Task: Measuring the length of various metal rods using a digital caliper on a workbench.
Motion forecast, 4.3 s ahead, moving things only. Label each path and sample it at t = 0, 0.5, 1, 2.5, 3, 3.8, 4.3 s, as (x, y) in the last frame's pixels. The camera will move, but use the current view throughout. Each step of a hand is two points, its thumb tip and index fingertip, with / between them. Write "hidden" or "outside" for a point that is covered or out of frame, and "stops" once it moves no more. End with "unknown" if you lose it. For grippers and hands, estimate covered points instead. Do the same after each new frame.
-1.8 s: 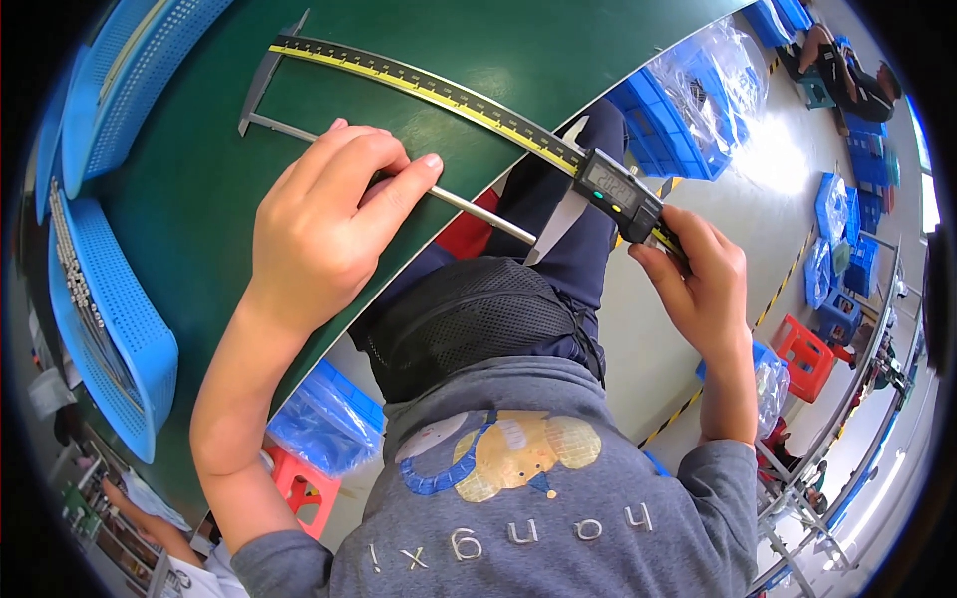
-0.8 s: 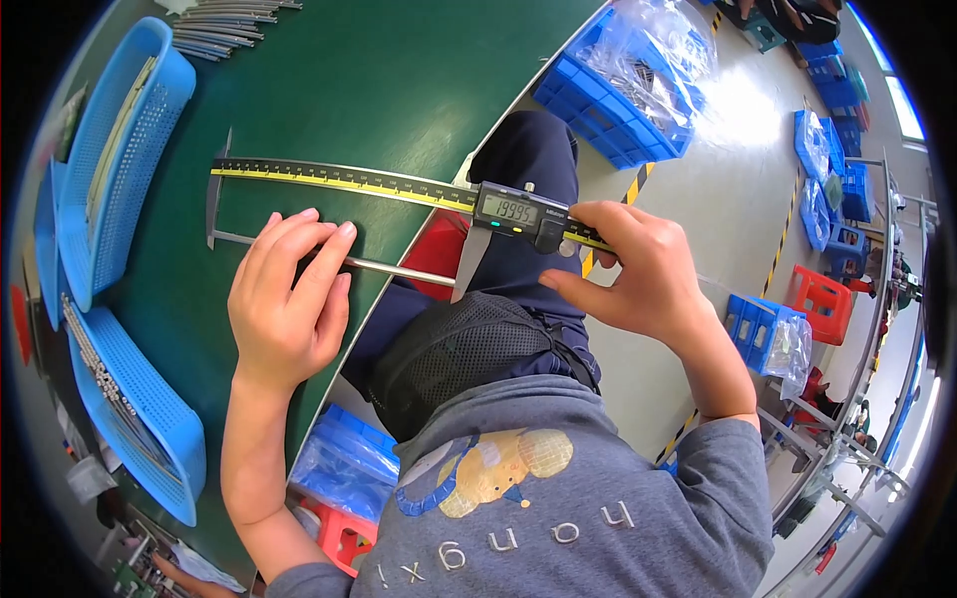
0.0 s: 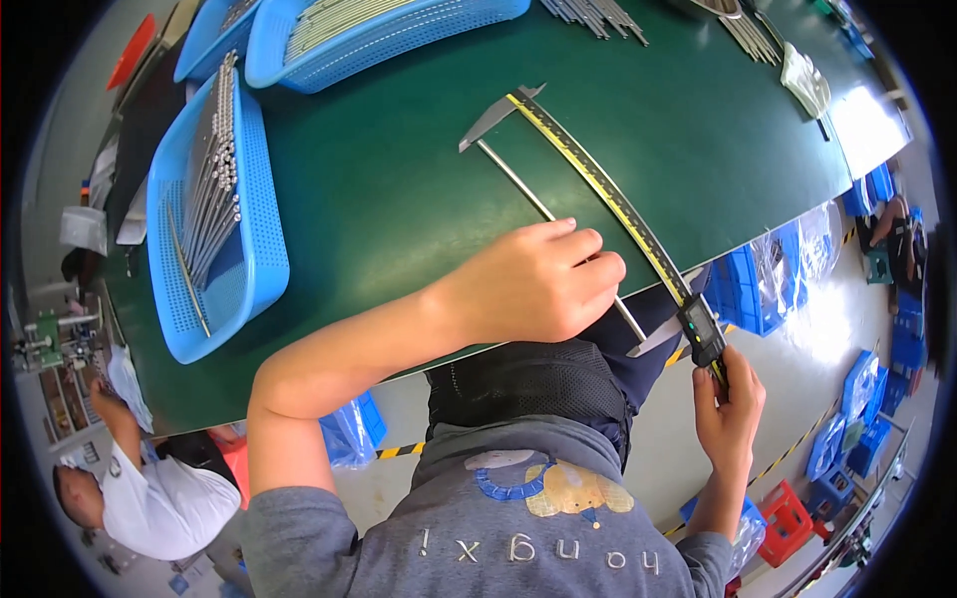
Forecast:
digital caliper: (628, 218) (640, 216) (632, 221) (612, 236) (618, 235) (636, 218) (634, 220)
thin metal rod: (568, 236) (569, 229) (559, 233) (546, 242) (557, 244) (565, 234) (561, 235)
left hand: (590, 287)/(596, 279) (596, 288)/(597, 281) (575, 282)/(592, 273) (540, 262)/(584, 246) (560, 285)/(597, 276) (600, 292)/(588, 290) (591, 292)/(601, 279)
right hand: (699, 373)/(718, 348) (708, 371)/(726, 346) (703, 377)/(724, 347) (668, 365)/(698, 345) (678, 364)/(705, 347) (705, 371)/(722, 349) (705, 369)/(726, 342)

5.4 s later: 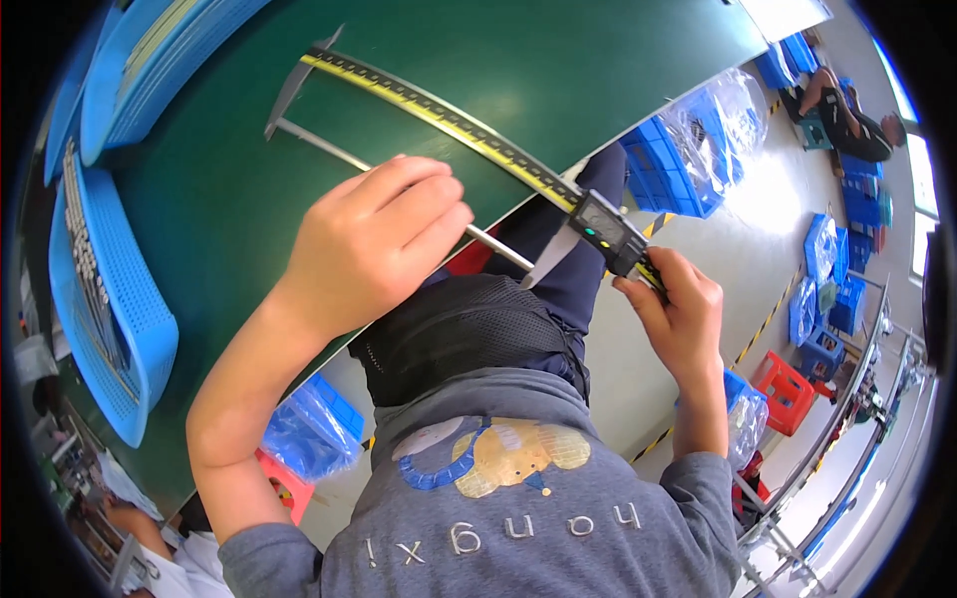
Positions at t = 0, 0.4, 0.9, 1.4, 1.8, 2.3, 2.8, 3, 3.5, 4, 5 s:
digital caliper: (505, 152) (488, 168) (487, 184) (497, 146) (483, 94) (462, 78) (478, 104) (477, 120) (502, 136) (504, 136) (498, 141)
thin metal rod: (411, 190) (402, 204) (401, 220) (419, 193) outside hidden hidden hidden hidden hidden hidden
thin metal rod: hidden hidden hidden hidden hidden hidden hidden hidden (412, 228) (416, 208) (408, 204)
left hand: (436, 223)/(448, 212) (423, 243)/(457, 207) (439, 272)/(474, 238) (470, 252)/(477, 232) outside (61, 206)/(60, 198) (109, 321)/(109, 311) (58, 320)/(51, 304) (437, 261)/(448, 254) (441, 250)/(442, 235) (422, 240)/(434, 220)
right hand: (616, 282)/(644, 259) (607, 297)/(637, 271) (602, 310)/(633, 278) (621, 275)/(643, 250) (631, 218)/(641, 200) (624, 173)/(629, 149) (632, 207)/(643, 182) (629, 218)/(641, 189) (635, 255)/(652, 227) (637, 263)/(655, 236) (635, 274)/(654, 244)

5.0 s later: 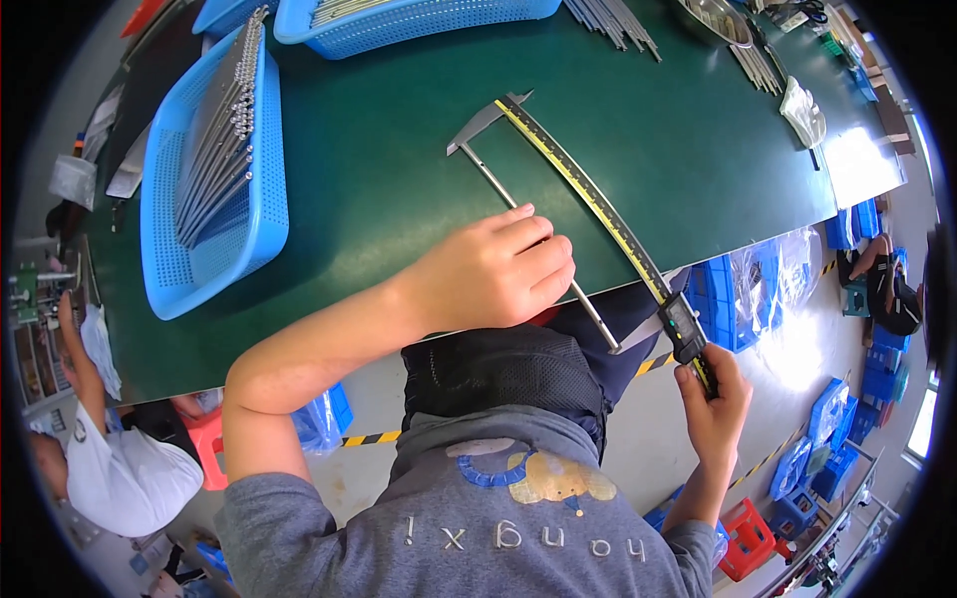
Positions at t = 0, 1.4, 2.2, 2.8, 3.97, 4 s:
digital caliper: (613, 224) (591, 241) (608, 230) (620, 226) (610, 226) (611, 228)
thin metal rod: (544, 241) (523, 248) outside hidden hidden hidden
left hand: (541, 273)/(559, 262) (516, 256)/(538, 247) (495, 13)/(509, 4) (225, 82)/(224, 75) (549, 274)/(561, 266) (547, 273)/(560, 264)
right hand: (678, 369)/(700, 350) (651, 376)/(675, 366) (666, 370)/(686, 353) (679, 358)/(695, 344) stops

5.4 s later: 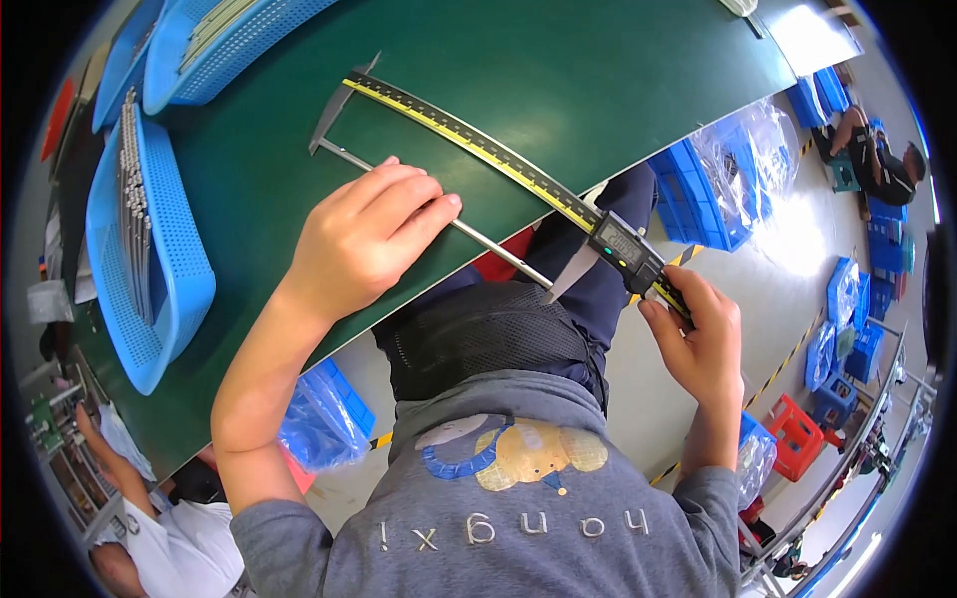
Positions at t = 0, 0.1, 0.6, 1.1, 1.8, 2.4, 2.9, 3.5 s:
digital caliper: (526, 173) (528, 175) (509, 184) (513, 186) (497, 176) (465, 123) (467, 127) (508, 101)
thin metal rod: (437, 211) (440, 211) (425, 218) (422, 215) (410, 219) outside hidden hidden
left hand: (427, 220)/(448, 202) (427, 221)/(449, 202) (406, 219)/(436, 203) (403, 221)/(437, 199) (398, 220)/(414, 209) outside (694, 14)/outside (83, 227)/(93, 157)
right hand: (645, 307)/(663, 277) (643, 307)/(663, 282) (622, 310)/(649, 284) (617, 310)/(644, 282) (613, 289)/(639, 270) (557, 195)/(569, 141) (573, 200)/(581, 150) (640, 183)/(646, 129)

